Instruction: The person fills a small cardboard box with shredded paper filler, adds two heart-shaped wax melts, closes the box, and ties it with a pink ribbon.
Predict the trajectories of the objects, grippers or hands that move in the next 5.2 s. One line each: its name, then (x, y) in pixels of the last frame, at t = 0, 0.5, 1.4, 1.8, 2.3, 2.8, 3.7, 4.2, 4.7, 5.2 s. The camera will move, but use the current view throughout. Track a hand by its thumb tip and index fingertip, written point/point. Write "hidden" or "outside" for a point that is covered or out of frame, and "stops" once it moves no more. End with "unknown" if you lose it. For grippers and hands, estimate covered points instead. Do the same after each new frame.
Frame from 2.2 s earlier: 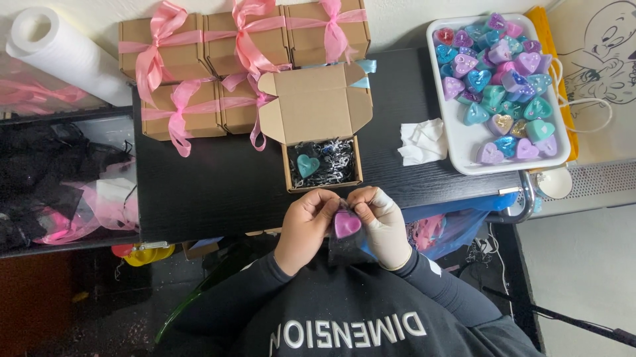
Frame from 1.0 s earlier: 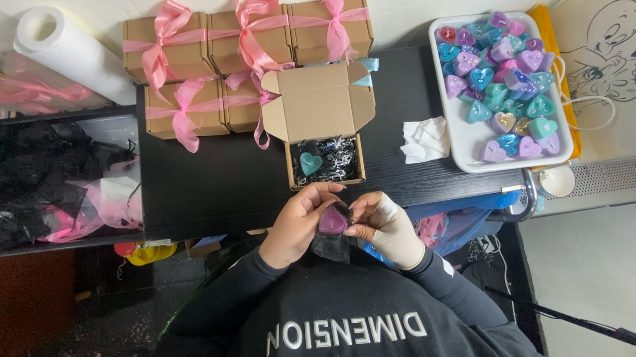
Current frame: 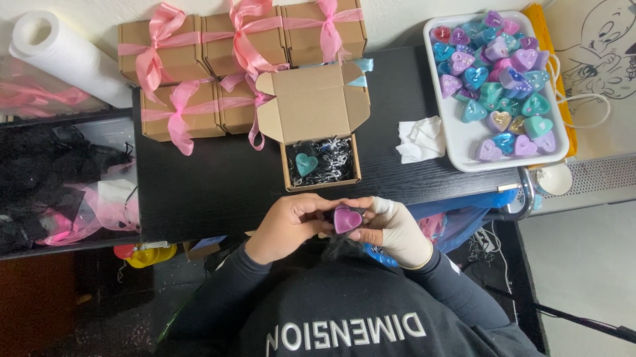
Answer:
pink heart-shaped wax melt: (346, 220) (335, 219) (334, 238) (328, 233) (324, 236) (327, 218) (322, 217) (340, 209) (359, 144) (336, 169)
black organza drawstring pouch: (343, 228) (337, 222) (348, 223) (343, 225) (340, 226) (349, 205) (340, 204) (336, 201) (355, 145) (335, 166)
left hand: (332, 228)/(343, 204) (325, 208)/(341, 203) (331, 244)/(353, 201) (349, 255)/(344, 188) (341, 247)/(347, 195) (340, 230)/(342, 191) (347, 227)/(321, 192) (351, 218)/(334, 201) (319, 203)/(290, 179) (316, 202)/(303, 180)
right hand: (355, 234)/(346, 204) (351, 226)/(355, 219) (373, 224)/(381, 215) (356, 219)/(357, 195) (406, 184)/(398, 168) (376, 213)/(396, 168) (371, 212)/(377, 191) (334, 222)/(331, 181) (353, 154)/(355, 130) (334, 172)/(335, 156)

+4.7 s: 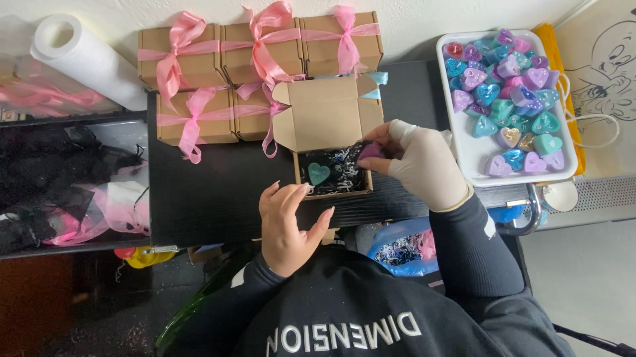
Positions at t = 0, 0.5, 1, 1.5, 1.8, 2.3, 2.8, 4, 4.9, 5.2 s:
pink heart-shaped wax melt: (370, 154) (346, 177) (353, 176) (345, 173) (350, 174) (357, 184) (367, 203) hidden hidden hidden
black organza drawstring pouch: (366, 155) (345, 174) (352, 173) (346, 170) (349, 171) (357, 179) (368, 197) hidden hidden hidden
small brown cardboard box: (331, 161) (331, 161) (331, 161) (331, 161) (331, 161) (343, 169) (355, 187) (350, 213) (348, 219) (362, 209)
teal heart-shaped wax melt: (318, 174) (318, 174) (318, 174) (329, 174) (330, 175) (328, 180) (339, 199) hidden hidden hidden
left hand: (329, 210)/(302, 186) (326, 209)/(315, 188) (314, 188)/(318, 177) (328, 185)/(327, 163) (332, 189)/(330, 161) (336, 214)/(280, 154) (339, 228)/(287, 158) (336, 241)/(301, 181) (331, 256)/(322, 197) (348, 245)/(341, 176)
right hand: (365, 164)/(367, 140) (343, 180)/(345, 164) (361, 185)/(353, 165) (353, 179)/(347, 161) (353, 186)/(349, 159) (368, 207)/(375, 201) (380, 218)/(413, 148) (364, 235)/(408, 184) (369, 237)/(391, 231) (389, 238)/(406, 238)

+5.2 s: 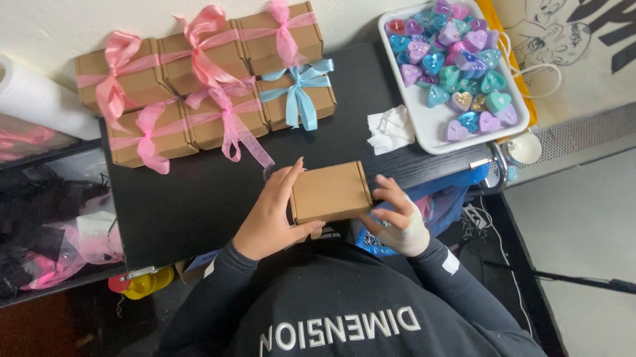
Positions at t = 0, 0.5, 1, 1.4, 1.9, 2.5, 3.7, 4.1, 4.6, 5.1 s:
small brown cardboard box: (331, 192) (337, 185) (341, 182) (345, 181) (346, 183) (343, 180) (343, 180) (343, 180) (313, 178) (301, 217)
sheer pink ribbon: hidden hidden hidden hidden (438, 208) (430, 211) (364, 228) (306, 241) (295, 239) (318, 213)
left hand: (322, 230)/(302, 163) (334, 216)/(327, 170) (341, 213)/(335, 172) (345, 215)/(340, 171) (343, 214)/(337, 170) (342, 214)/(326, 177) (266, 287)/(262, 284) (263, 251)/(265, 236) (288, 235)/(300, 225) (279, 226)/(290, 223)
right hand: (365, 216)/(378, 213) (415, 210)/(421, 205) (406, 218)/(410, 216) (431, 212)/(435, 202) (443, 204)/(453, 192) (440, 229)/(456, 200) (462, 182)/(463, 154) (375, 213)/(359, 154) (322, 225)/(338, 155) (358, 205)/(316, 158)

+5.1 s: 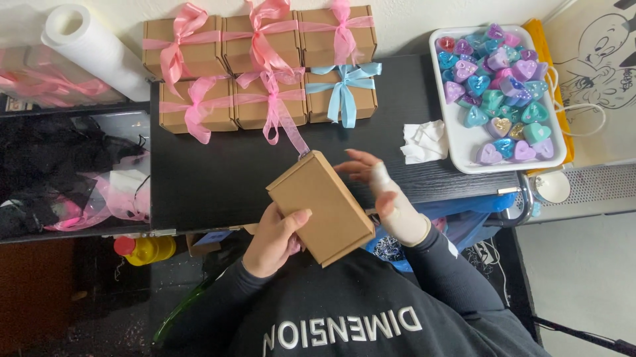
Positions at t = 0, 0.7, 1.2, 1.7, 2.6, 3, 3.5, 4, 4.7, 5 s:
small brown cardboard box: (320, 208) (313, 189) (307, 187) (312, 202) (316, 189) (317, 190) (317, 189) (328, 190) (334, 192) (332, 194)
sheer pink ribbon: (340, 205) (380, 173) (372, 177) (340, 188) (380, 167) (387, 171) (387, 174) (394, 188) (331, 215) (335, 204)
left hand: (304, 209)/(312, 210) (303, 186)/(295, 167) (294, 182)/(253, 146) (325, 186)/(318, 115) (336, 228)/(349, 169) (339, 229)/(347, 178) (338, 230)/(345, 178) (349, 228)/(354, 175) (358, 215)/(356, 176) (342, 190)/(349, 159)
right hand: (388, 199)/(350, 152) (435, 148)/(436, 120) (441, 152)/(437, 131) (336, 210)/(328, 174) (417, 128)/(397, 143) (436, 133)/(420, 144) (434, 142)/(439, 137) (453, 185)/(437, 149) (335, 200)/(339, 191) (350, 175)/(344, 148)

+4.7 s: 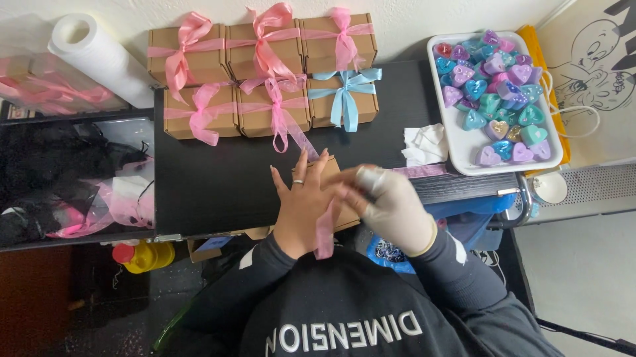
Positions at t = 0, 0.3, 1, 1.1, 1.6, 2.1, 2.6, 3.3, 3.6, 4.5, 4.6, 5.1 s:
small brown cardboard box: (330, 195) (329, 196) (317, 202) (316, 203) (322, 201) (352, 193) (358, 187) (355, 193) (356, 198) (394, 223) (399, 226) (373, 225)
sheer pink ribbon: (328, 218) (332, 207) (310, 193) (310, 191) (311, 192) (340, 189) (353, 180) (350, 188) (349, 194) (395, 218) (400, 222) (371, 222)
left hand: (354, 218)/(351, 178) (338, 193)/(344, 162) (312, 187)/(321, 155) (309, 188)/(319, 155) (307, 183)/(319, 158) (329, 187)/(331, 164) (329, 189)/(334, 164) (328, 184)/(334, 166) (326, 188)/(331, 174) (288, 236)/(320, 226) (299, 242)/(327, 226) (342, 216)/(337, 224)
right hand: (332, 203)/(335, 194) (345, 178)/(339, 151) (336, 183)/(330, 160) (337, 182)/(331, 160) (343, 187)/(336, 166) (365, 173)/(358, 153) (389, 191)/(397, 198) (385, 211)/(389, 225) (385, 213)/(385, 230) (440, 222)/(463, 232) (448, 224)/(473, 234) (419, 224)/(439, 235)

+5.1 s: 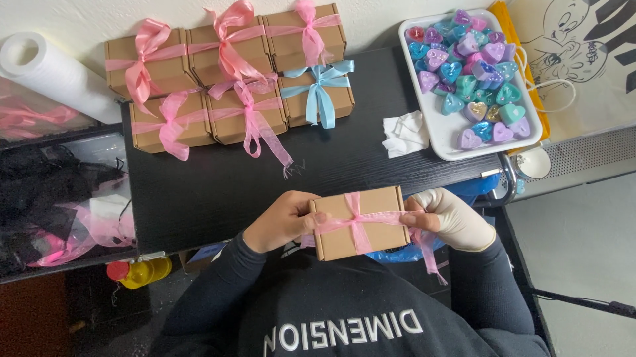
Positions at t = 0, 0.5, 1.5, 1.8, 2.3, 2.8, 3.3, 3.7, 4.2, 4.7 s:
small brown cardboard box: (359, 223) (338, 211) (318, 212) (312, 186) (321, 186) (326, 188) (322, 185) (323, 191) (318, 191) (322, 188)
sheer pink ribbon: (356, 220) (335, 205) (315, 209) (310, 184) (320, 177) (321, 180) (341, 194) (308, 186) (309, 179) (315, 180)
left hand: (325, 217)/(323, 225) (294, 181)/(329, 189) (291, 181)/(310, 191) (300, 178)/(298, 165) (309, 178)/(281, 156) (311, 175)/(279, 151) (348, 246)/(348, 207) (292, 186)/(294, 153) (243, 102)/(206, 92) (315, 193)/(305, 176)
right hand: (404, 219)/(425, 227) (391, 214)/(365, 203) (364, 223)/(359, 218) (360, 192)/(377, 202) (349, 178)/(345, 191) (368, 173)/(348, 183) (361, 178)/(347, 185) (360, 181)/(347, 196) (361, 183)/(350, 196) (363, 187)/(350, 201)

